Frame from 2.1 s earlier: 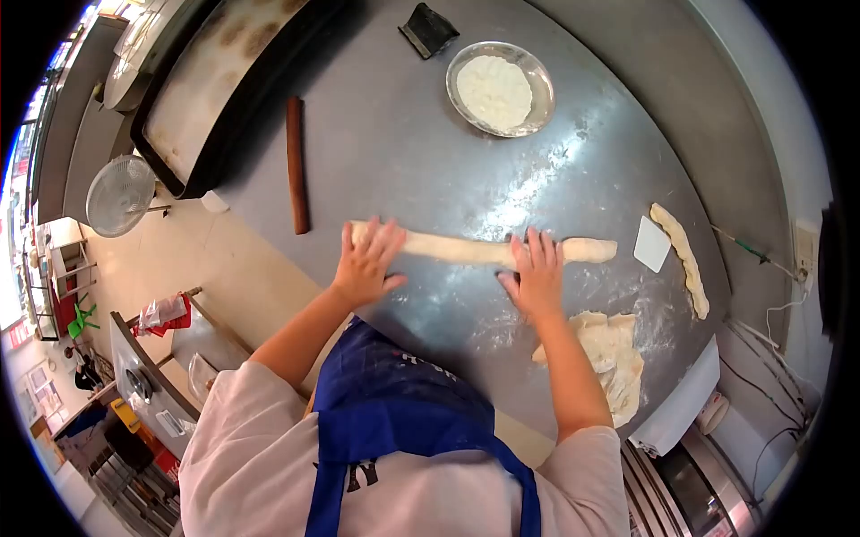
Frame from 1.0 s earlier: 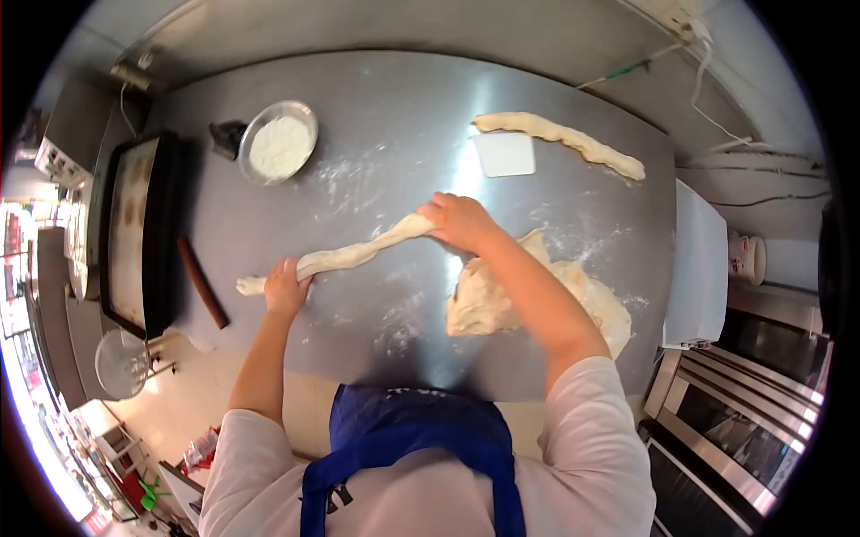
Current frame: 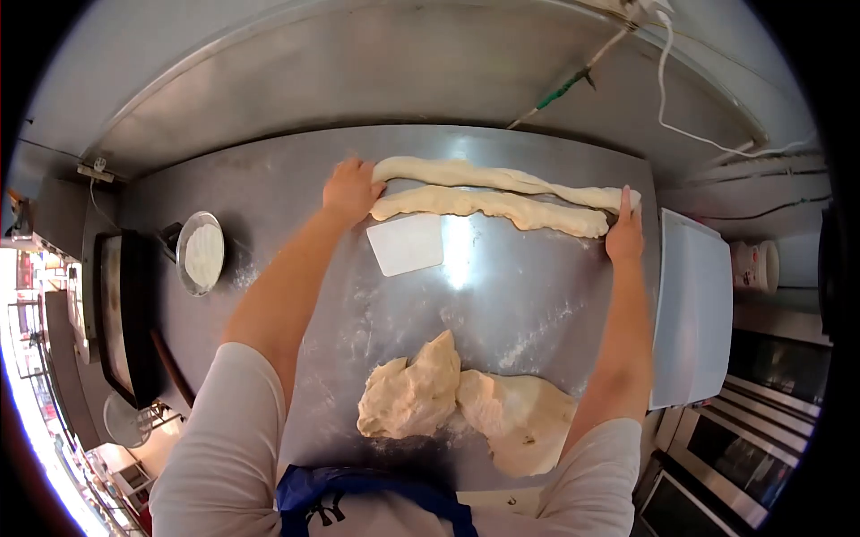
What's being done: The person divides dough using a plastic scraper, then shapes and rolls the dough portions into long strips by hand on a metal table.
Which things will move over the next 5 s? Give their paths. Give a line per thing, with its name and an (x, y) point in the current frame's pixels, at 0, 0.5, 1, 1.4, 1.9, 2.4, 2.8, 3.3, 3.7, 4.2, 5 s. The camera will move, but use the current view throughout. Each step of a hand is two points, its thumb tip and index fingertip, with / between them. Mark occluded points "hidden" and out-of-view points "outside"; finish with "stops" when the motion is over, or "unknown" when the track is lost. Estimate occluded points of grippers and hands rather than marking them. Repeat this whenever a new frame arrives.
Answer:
white plastic dough scraper: (406, 244) (406, 244) (390, 221) (458, 381) (451, 435) (454, 371) (472, 341) (468, 350) (436, 371) (412, 351) (385, 384)
long dough strip: (500, 179) (492, 163) stops
long dough strip: hidden hidden hidden hidden hidden hidden hidden hidden (385, 368) (346, 364) (326, 356)
left hand: (381, 179)/(382, 157) (376, 301)/(374, 267) (366, 445)/(354, 407) (360, 435)/(357, 407) (355, 410)/(381, 422) (409, 385)/(408, 350) (417, 374)/(413, 338) (405, 368)/(411, 334) (397, 367)/(403, 333) (324, 321)/(327, 294) (325, 349)/(286, 323)
right hand: (621, 215)/(627, 186) (500, 301)/(515, 277) (390, 245)/(386, 234) (456, 400)/(464, 379) (428, 464)/(430, 447) (448, 363)/(462, 359) (449, 347)/(468, 337) (449, 368)/(451, 355) (412, 376)/(423, 363) (384, 373)/(398, 355) (357, 406)/(369, 394)

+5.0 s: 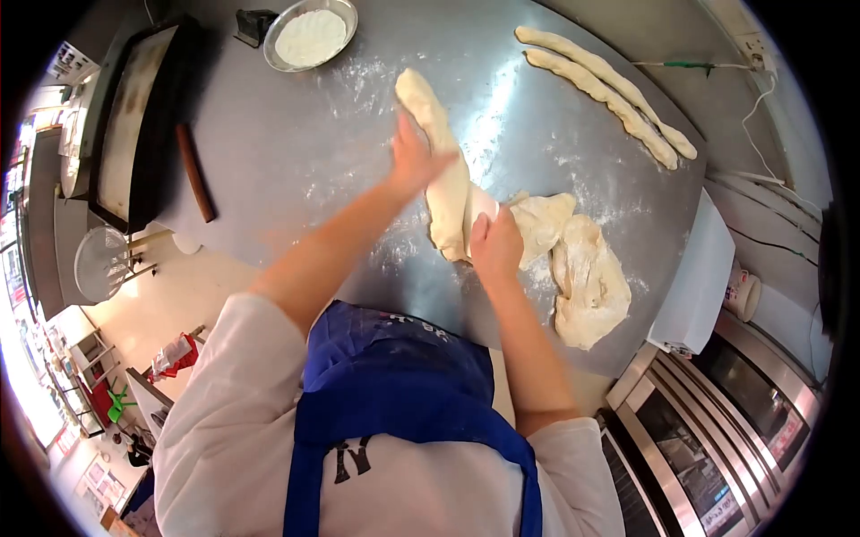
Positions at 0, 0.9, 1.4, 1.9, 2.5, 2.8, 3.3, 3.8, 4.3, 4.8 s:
white plastic dough scraper: (481, 215) (572, 154) stops
long dough strip: (445, 164) (337, 167) (320, 178) (319, 174) (328, 173) (355, 219) (346, 180) (345, 214) (334, 172) (349, 172)
left hand: (451, 155)/(405, 120) (276, 191)/(274, 184) (261, 180)/(265, 177) (251, 170)/(266, 171) (320, 180)/(306, 153) (339, 268)/(346, 233) (321, 197)/(314, 159) (296, 245)/(292, 217) (257, 208)/(256, 185) (311, 213)/(296, 174)
right hand: (482, 217)/(493, 209) (442, 128)/(456, 102) (308, 46)/(317, 45) (283, 143)/(286, 138) (312, 148)/(310, 131) (374, 232)/(372, 200) (405, 135)/(411, 104) (320, 241)/(301, 216) (370, 173)/(352, 153) (363, 170)/(368, 131)

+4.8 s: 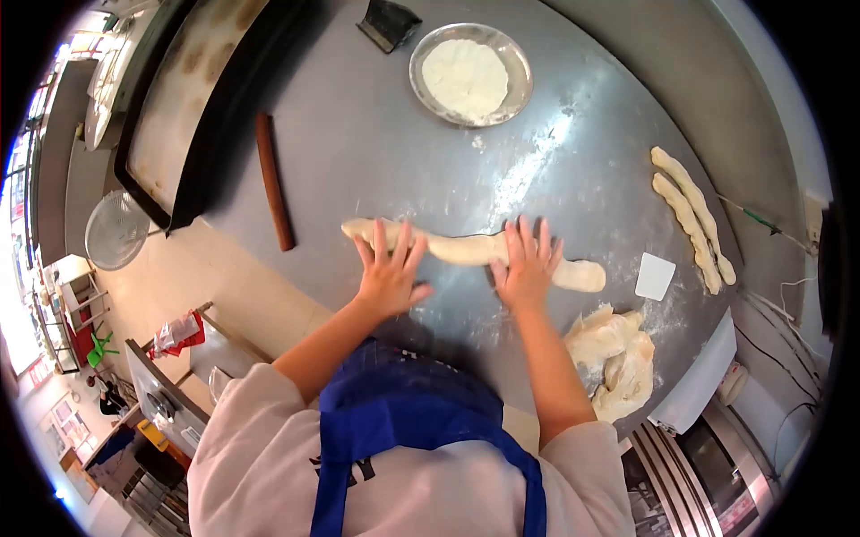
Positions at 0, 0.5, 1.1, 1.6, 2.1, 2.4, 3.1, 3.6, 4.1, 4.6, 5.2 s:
white plastic dough scraper: (654, 277) (654, 277) (654, 277) (654, 277) (665, 282) (654, 268) (641, 349) (639, 331) (636, 343) (616, 337) (567, 352)
long dough strip: (472, 250) (494, 254) (515, 248) (687, 293) (692, 272) stops
left hand: (427, 286)/(419, 239) (473, 291)/(498, 256) (454, 247)/(460, 220) (664, 253)/(679, 245) (657, 297)/(678, 260) (656, 288)/(650, 256) (625, 343)/(640, 318) (622, 338)/(623, 299) (619, 339)/(614, 294) (603, 343)/(584, 298) (606, 334)/(587, 294)
right hand: (496, 261)/(515, 225) (512, 288)/(525, 259) (566, 302)/(581, 289) (706, 345)/(714, 338) (690, 341)/(703, 332) (657, 315)/(676, 299) (651, 358)/(652, 346) (642, 334)/(644, 331) (642, 349)/(641, 347) (619, 351)/(622, 342) (584, 358)/(583, 346)

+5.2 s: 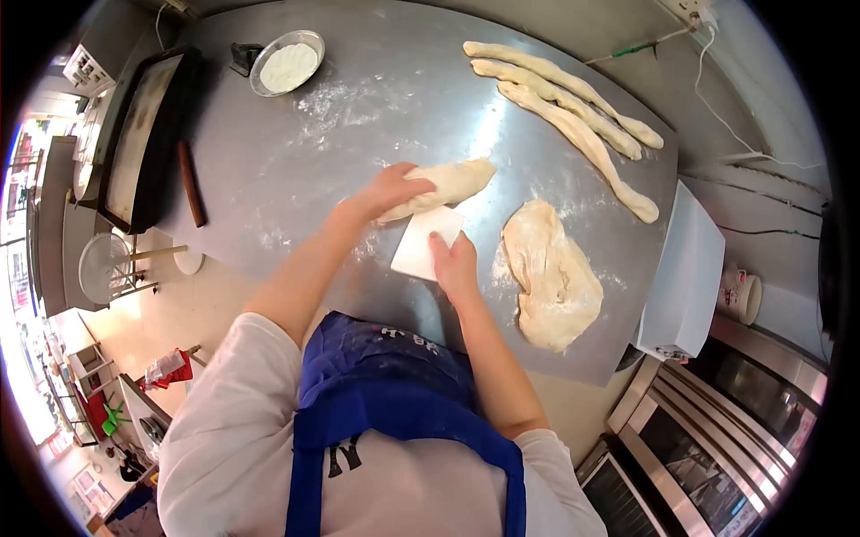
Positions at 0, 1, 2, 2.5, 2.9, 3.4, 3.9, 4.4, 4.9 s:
white plastic dough scraper: (426, 243) (382, 223) (365, 229) (400, 228) (373, 263) (455, 264) (478, 222) (509, 206) (509, 206)
dough portion: (433, 188) (374, 261) (352, 265) (334, 263) (326, 255) (330, 273) stops
short dough piece: hidden hidden (371, 229) (371, 229) (371, 229) (371, 229) (333, 161) (337, 108) (317, 150)
left hand: (435, 194)/(419, 175) (362, 246)/(370, 206) (349, 274)/(358, 246) (299, 254)/(306, 248) (359, 291)/(369, 262) (379, 270)/(367, 234) (338, 189)/(340, 149) (382, 108)/(371, 77) (334, 185)/(333, 149)
right hand: (433, 234)/(436, 228) (385, 223)/(399, 221) (370, 237)/(383, 233) (402, 224)/(414, 223) (379, 277)/(389, 274) (459, 254)/(462, 252) (489, 219)/(498, 214) (438, 142)/(465, 118) (323, 148)/(327, 129)

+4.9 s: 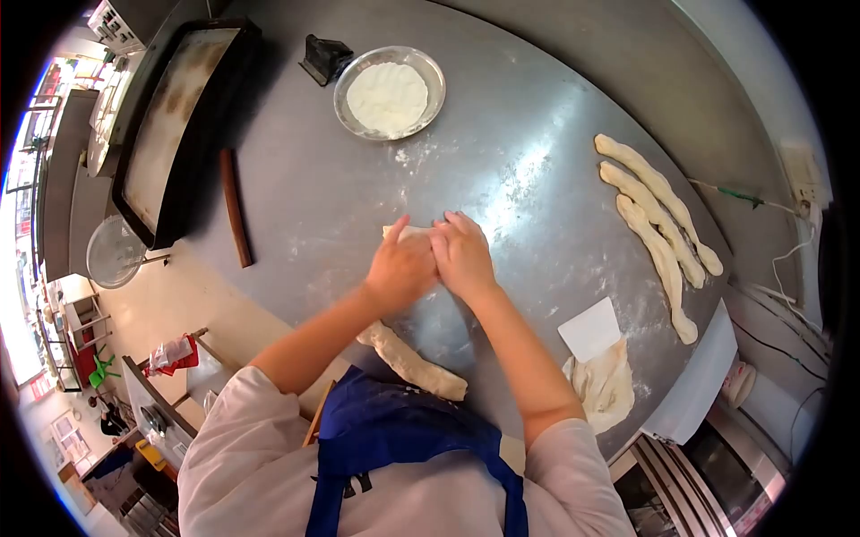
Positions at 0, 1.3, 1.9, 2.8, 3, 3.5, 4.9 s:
dough portion: (410, 365) (410, 365) (410, 365) (410, 365) (411, 368) (428, 315) (429, 263)
short dough piece: (423, 238) (446, 291) (449, 292) (654, 315) stops
left hand: (436, 284)/(442, 240) (433, 325)/(447, 291) (413, 302)/(420, 270) (471, 380)/(489, 361) (415, 404)/(431, 381) (376, 330)/(390, 312) (350, 241)/(354, 215)
right hand: (432, 239)/(442, 217) (451, 318)/(459, 290) (462, 318)/(479, 288) (546, 388)/(559, 375) (453, 412)/(462, 394) (477, 365)/(480, 339) (505, 286)/(529, 260)

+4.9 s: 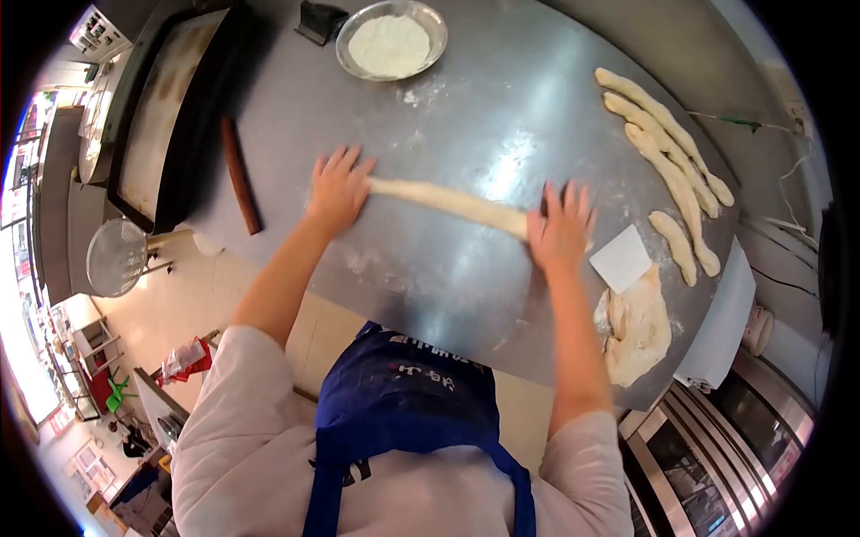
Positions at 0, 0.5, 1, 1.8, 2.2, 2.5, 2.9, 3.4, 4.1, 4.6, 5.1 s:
white plastic dough scraper: (621, 259) (621, 259) (621, 259) (621, 259) (621, 259) (621, 259) (621, 259) (621, 259) (584, 315) (658, 290) (639, 260)
dough portion: (450, 201) (454, 263) (453, 206) (441, 197) (446, 193) (458, 223) (512, 166) (581, 108) stops
left hand: (366, 186)/(367, 158) (483, 287)/(494, 255) (376, 220)/(366, 215) (357, 229)/(348, 212) (353, 230)/(349, 216) (360, 233)/(353, 216) (451, 131)/(440, 115) (531, 209)/(549, 185) (564, 335)/(557, 334) (633, 315)/(621, 296) (627, 291)/(614, 271)
right hand: (533, 214)/(553, 184) (515, 272)/(530, 247) (549, 138)/(551, 132) (522, 124)/(515, 130) (505, 140)/(516, 117) (532, 246)/(543, 215) (579, 213)/(593, 196) (628, 257)/(669, 253) (611, 352)/(615, 340) (679, 299)/(673, 288) (657, 260)/(655, 253)

